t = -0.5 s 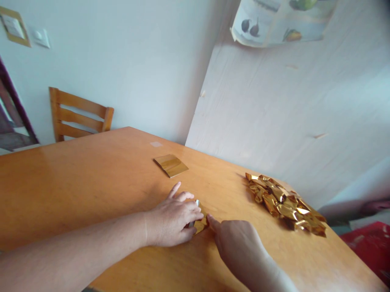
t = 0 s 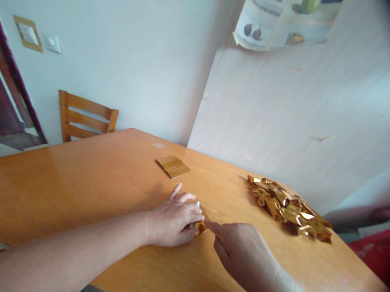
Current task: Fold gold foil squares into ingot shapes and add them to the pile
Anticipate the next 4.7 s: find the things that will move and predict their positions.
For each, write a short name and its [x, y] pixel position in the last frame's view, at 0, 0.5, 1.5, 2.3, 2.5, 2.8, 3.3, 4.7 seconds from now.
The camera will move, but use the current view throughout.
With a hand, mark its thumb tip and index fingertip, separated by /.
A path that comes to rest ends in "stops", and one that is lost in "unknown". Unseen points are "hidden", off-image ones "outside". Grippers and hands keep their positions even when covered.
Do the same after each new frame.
folded gold foil piece: [201, 224] [201, 219] [199, 214] [199, 209] [199, 209] [199, 209] [197, 207] [198, 204]
left hand: [194, 231]/[201, 227] [199, 230]/[197, 223] [186, 214]/[194, 213] [188, 204]/[192, 207] [186, 204]/[191, 207] [187, 203]/[190, 206] [186, 202]/[187, 203] [189, 197]/[188, 202]
right hand: [221, 238]/[210, 236] [218, 225]/[212, 229] [204, 226]/[205, 231] [211, 217]/[209, 220] [211, 217]/[209, 220] [210, 217]/[205, 220] [210, 214]/[206, 217] [204, 217]/[203, 198]

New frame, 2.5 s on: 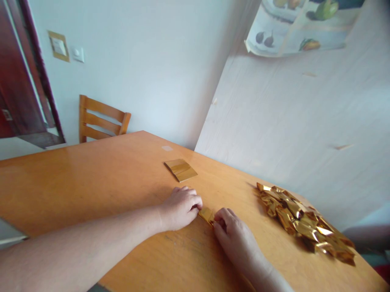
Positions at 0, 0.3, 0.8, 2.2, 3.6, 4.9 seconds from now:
folded gold foil piece: [207, 215] [207, 215] [205, 213] [206, 210] [222, 204] [223, 205]
left hand: [194, 209]/[199, 212] [195, 208]/[197, 211] [194, 207]/[195, 208] [197, 202]/[196, 207] [222, 193]/[216, 203] [223, 198]/[215, 206]
right hand: [219, 225]/[217, 227] [218, 224]/[213, 227] [218, 222]/[214, 224] [212, 224]/[212, 204] [217, 209]/[215, 218] [216, 212]/[211, 214]

